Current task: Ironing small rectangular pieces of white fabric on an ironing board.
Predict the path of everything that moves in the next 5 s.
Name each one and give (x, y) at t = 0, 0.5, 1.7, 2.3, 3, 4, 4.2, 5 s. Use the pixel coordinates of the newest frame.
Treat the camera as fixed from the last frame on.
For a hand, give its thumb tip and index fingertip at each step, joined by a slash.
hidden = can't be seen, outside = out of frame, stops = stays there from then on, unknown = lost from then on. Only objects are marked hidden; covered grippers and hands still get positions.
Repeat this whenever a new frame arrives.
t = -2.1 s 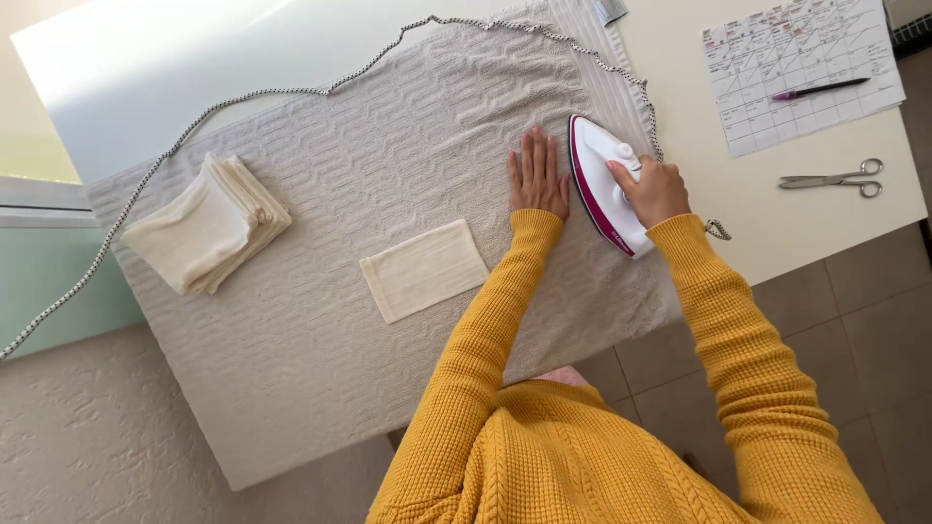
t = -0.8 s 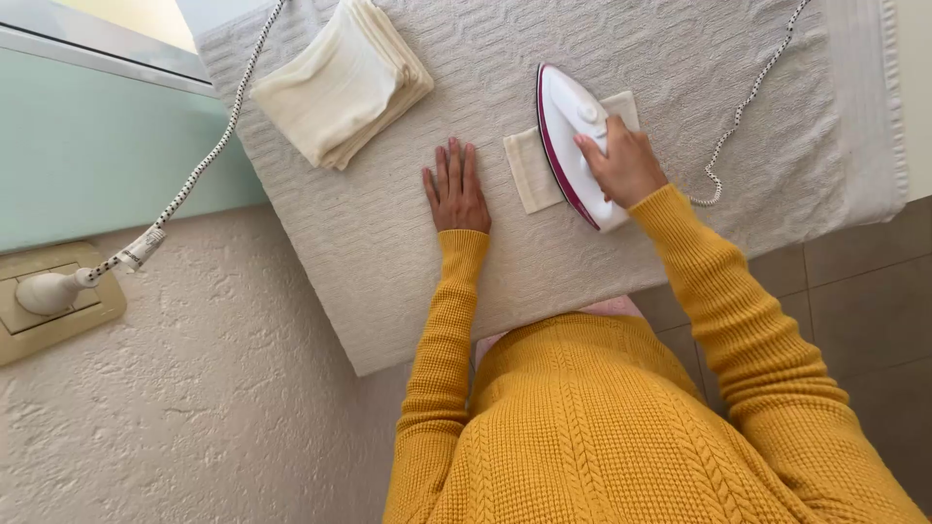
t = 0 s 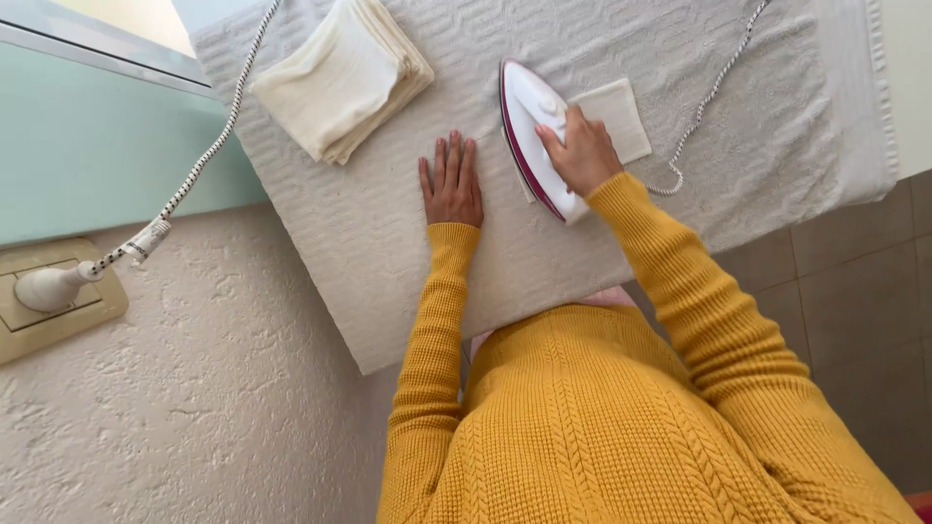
white and magenta iron: (543, 140) (546, 158) (546, 135) (580, 122) (603, 124) (694, 57) (694, 57) (606, 135)
small white fabric rectangle: (609, 122) (609, 122) (609, 122) (609, 122) (609, 122) (537, 140) (518, 118) (536, 170)
left hand: (471, 173)/(468, 140) (470, 171)/(466, 137) (469, 170)/(468, 134) (543, 143)/(528, 102) (541, 136)/(525, 96) (499, 141)/(487, 138) (495, 163)/(498, 156) (493, 176)/(475, 176)
right hand: (537, 128)/(561, 134) (541, 142)/(561, 144) (547, 120)/(569, 122) (579, 109)/(606, 115) (606, 104)/(623, 109) (564, 117)/(564, 100) (578, 106)/(579, 100) (603, 132)/(629, 137)

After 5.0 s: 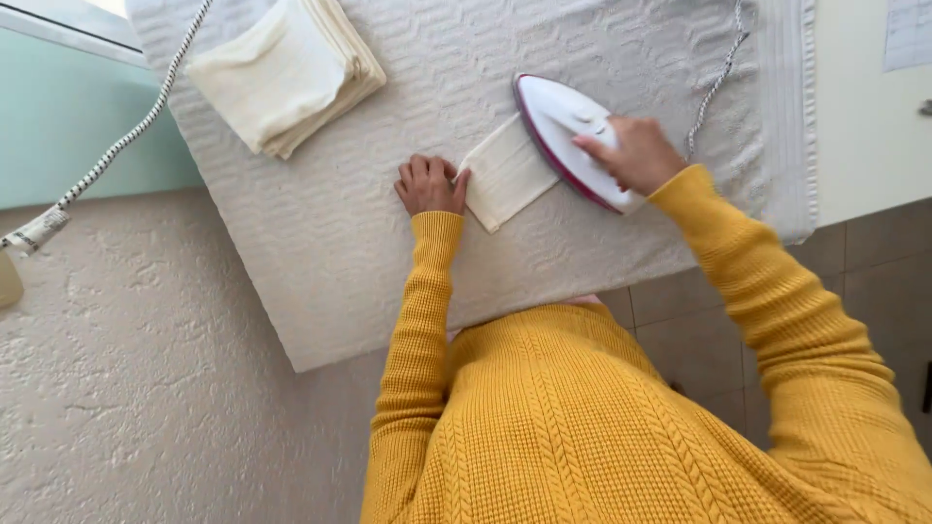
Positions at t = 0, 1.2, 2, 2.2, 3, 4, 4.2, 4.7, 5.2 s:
white and magenta iron: (580, 141) (488, 153) (475, 154) (486, 168) (476, 165) (477, 163) (484, 167) (479, 153) (486, 170)
small white fabric rectangle: (510, 170) (533, 118) stops
left hand: (466, 172)/(448, 171) (435, 179)/(417, 158) (432, 180)/(404, 150) (431, 178)/(403, 148) (431, 174)/(402, 143) stops
right hand: (579, 138)/(601, 145) (483, 159)/(516, 154) (475, 158)/(506, 149) (474, 161)/(505, 152) (470, 166)/(503, 155) (469, 162)/(499, 149) (475, 166)/(507, 161) (474, 153)/(505, 143) (474, 164)/(506, 149)

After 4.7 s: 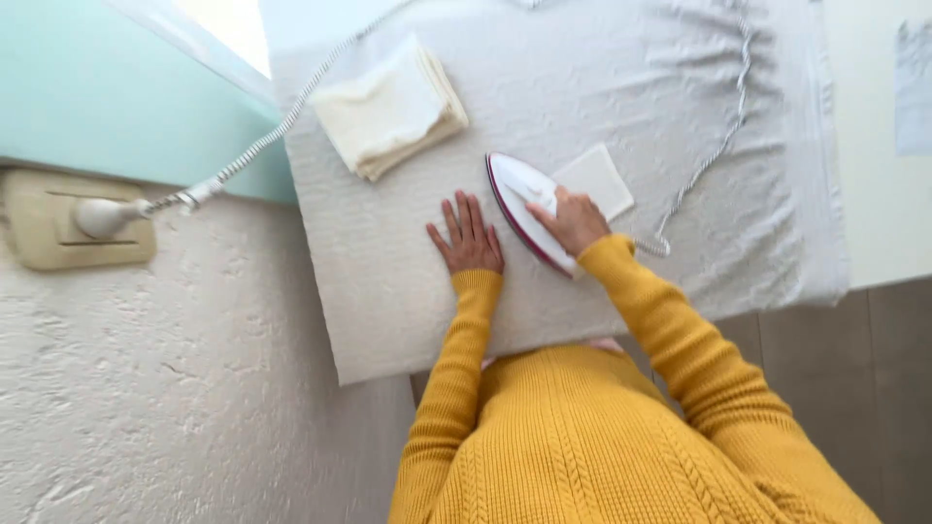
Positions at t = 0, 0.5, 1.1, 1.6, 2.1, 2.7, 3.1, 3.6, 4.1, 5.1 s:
white and magenta iron: (533, 210) (540, 227) (537, 228) (535, 221) (536, 210) (568, 192) (581, 195) (582, 187) (589, 179) (619, 190)
left hand: (490, 226)/(468, 195) (484, 224)/(462, 194) (484, 229)/(461, 198) (486, 225)/(464, 194) (486, 230)/(464, 199) (538, 224)/(522, 189) (537, 223)/(522, 189) (554, 218)/(535, 183) (556, 219)/(541, 185) (521, 212)/(495, 186)
right hand: (530, 209)/(556, 204) (531, 218)/(556, 210) (531, 219)/(559, 214) (532, 220)/(561, 217) (541, 212)/(569, 212) (568, 187)/(592, 194) (576, 182)/(599, 188) (583, 179)/(606, 188) (592, 175)/(614, 186) (621, 176)/(643, 186)

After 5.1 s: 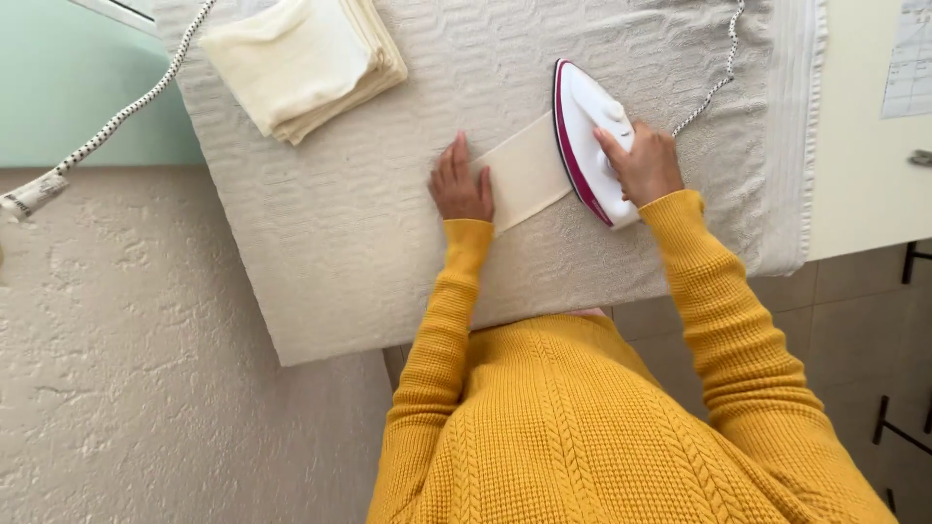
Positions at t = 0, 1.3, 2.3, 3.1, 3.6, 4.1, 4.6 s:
white and magenta iron: (597, 143) (645, 130) (645, 130) (645, 130) (645, 130) (645, 130) (569, 180)
small white fabric rectangle: (524, 172) (411, 222) (304, 261) stops
small white fabric rectangle: hidden hidden (162, 192) (472, 206) (481, 206) (488, 170) (488, 170)
left hand: (488, 165)/(459, 134) (378, 246)/(369, 243) (345, 157)/(317, 136) (431, 208)/(413, 201) (428, 195)/(419, 197) (523, 185)/(526, 154) (510, 190)/(500, 148)
right hand: (599, 126)/(620, 138) (421, 174)/(418, 160) (341, 137)/(341, 123) (505, 162)/(503, 134) (467, 177)/(475, 123) (663, 110)/(704, 81) (563, 167)/(588, 165)

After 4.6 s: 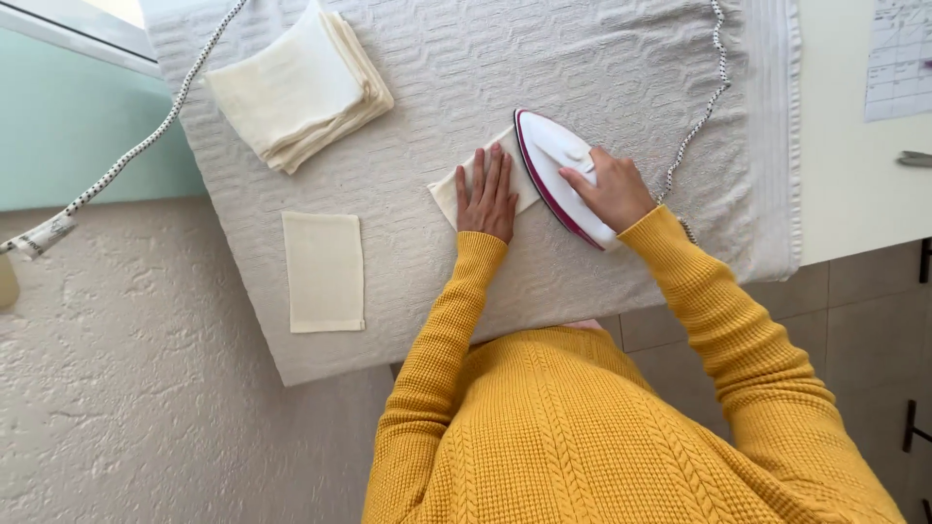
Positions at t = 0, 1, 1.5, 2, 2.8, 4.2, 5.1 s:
white and magenta iron: (569, 176) (496, 190) (478, 196) (450, 185) (451, 181) (474, 189) (471, 189)
left hand: (515, 191)/(504, 151) (443, 178)/(439, 177) (408, 187)/(399, 162) (400, 195)/(389, 162) (408, 183)/(388, 153) (420, 186)/(400, 153) (420, 189)/(399, 156)
right hand: (564, 166)/(588, 164) (486, 182)/(511, 172) (474, 191)/(499, 184) (448, 183)/(478, 177) (449, 171)/(481, 172) (463, 175)/(486, 173) (462, 175)/(490, 169)

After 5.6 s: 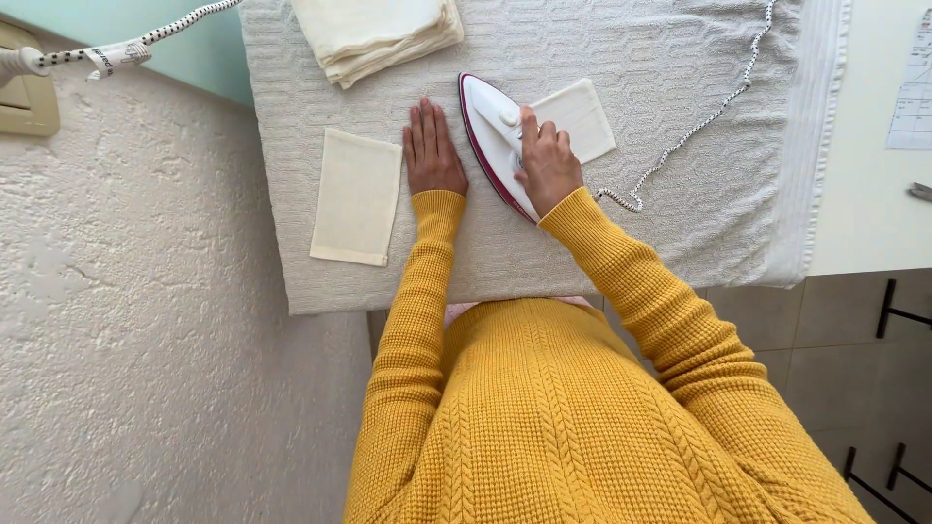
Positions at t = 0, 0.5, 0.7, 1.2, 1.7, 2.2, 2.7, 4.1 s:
white and magenta iron: (504, 144) (502, 139) (511, 146) (519, 156) (527, 129) (552, 124) (573, 123) (581, 121)
left hand: (445, 143)/(432, 105) (445, 143)/(433, 106) (444, 142)/(432, 106) (445, 144)/(433, 106) (469, 145)/(459, 104) (512, 147)/(498, 108) (523, 147)/(514, 107) (530, 143)/(523, 103)
right hand: (519, 177)/(527, 108) (497, 134)/(523, 140) (504, 140)/(532, 140) (514, 145)/(543, 146) (528, 129)/(557, 132) (551, 110)/(577, 115) (573, 98)/(596, 107) (580, 105)/(599, 113)

